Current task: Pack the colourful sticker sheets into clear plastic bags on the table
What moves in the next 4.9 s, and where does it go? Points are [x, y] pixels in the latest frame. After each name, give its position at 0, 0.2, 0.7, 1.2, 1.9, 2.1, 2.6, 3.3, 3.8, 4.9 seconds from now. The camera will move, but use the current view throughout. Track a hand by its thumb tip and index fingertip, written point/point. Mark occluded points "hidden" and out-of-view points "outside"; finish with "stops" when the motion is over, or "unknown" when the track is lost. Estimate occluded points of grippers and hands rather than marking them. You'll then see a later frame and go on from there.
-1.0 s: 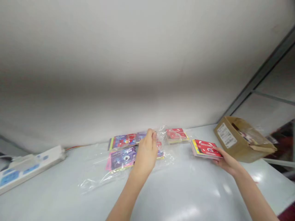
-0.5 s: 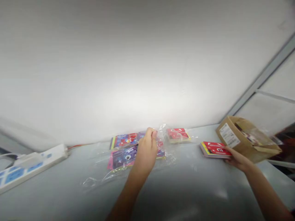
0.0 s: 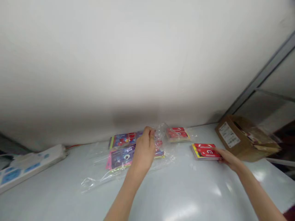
red-topped sticker stack with yellow and pink edges: [206, 152] [199, 152] [188, 149] [189, 148] [187, 151] stops
clear plastic bag: [161, 136] [162, 135] [163, 136] [163, 137] [171, 143] [177, 146] [187, 156] [191, 165] stops
left hand: [153, 131]/[156, 137] [153, 131]/[155, 137] [153, 130]/[156, 136] [153, 130]/[156, 137] [159, 135]/[162, 140] [163, 137]/[166, 143] [175, 151]/[177, 153] outside outside [107, 217]/[116, 209]
right hand: [212, 148]/[214, 153] [204, 148]/[206, 154] [195, 146]/[194, 151] [201, 156]/[201, 159] unknown

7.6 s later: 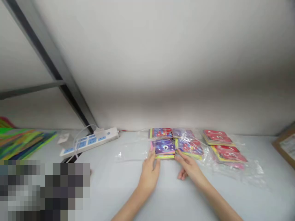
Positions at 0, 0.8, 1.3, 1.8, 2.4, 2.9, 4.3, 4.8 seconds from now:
red sticker stack in clear wrapper: [217, 136] [217, 136] [218, 135] [225, 127] [169, 160] [145, 150] [106, 195] [91, 198]
left hand: [160, 159]/[159, 149] [159, 160]/[155, 150] [160, 163]/[154, 153] [160, 165]/[154, 156] [160, 162]/[163, 154] [137, 147]/[142, 147] [98, 190]/[99, 184] [82, 201]/[80, 186]
right hand: [176, 156]/[176, 150] [195, 154]/[189, 157] [226, 129]/[232, 136] [233, 122]/[237, 127] [185, 147]/[185, 153] [159, 146]/[157, 148] [122, 181]/[124, 201] [138, 169]/[139, 176]

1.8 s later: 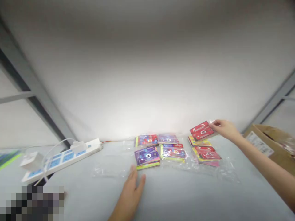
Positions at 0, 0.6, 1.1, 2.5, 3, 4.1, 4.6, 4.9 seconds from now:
red sticker stack in clear wrapper: [202, 131] [152, 171] [127, 164] outside outside hidden hidden hidden
clear plastic bag: [110, 171] [110, 171] [110, 171] [110, 171] [110, 171] [93, 176] [90, 173] [107, 160]
left hand: [145, 176]/[140, 168] [141, 174]/[147, 164] [118, 161]/[125, 159] [70, 218]/[73, 211] outside/[47, 218] unknown
right hand: [208, 126]/[211, 131] [165, 155]/[166, 161] [141, 157]/[139, 159] [101, 201]/outside [120, 185]/[122, 193] [119, 168]/[116, 170] [110, 166]/[106, 171] [134, 152]/[130, 155]

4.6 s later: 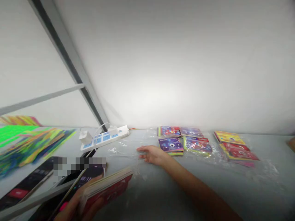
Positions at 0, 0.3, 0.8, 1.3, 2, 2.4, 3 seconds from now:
red sticker stack in clear wrapper: hidden hidden [134, 170] [130, 165] [113, 170] [111, 175] hidden
clear plastic bag: [127, 149] [143, 139] [182, 137] [187, 141] stops
right hand: [140, 146]/[137, 149] [164, 136]/[160, 138] [201, 137]/[196, 137] [206, 133]/[201, 135] [166, 171]/[161, 163] [151, 181]/[147, 165] [146, 153]/[140, 149]

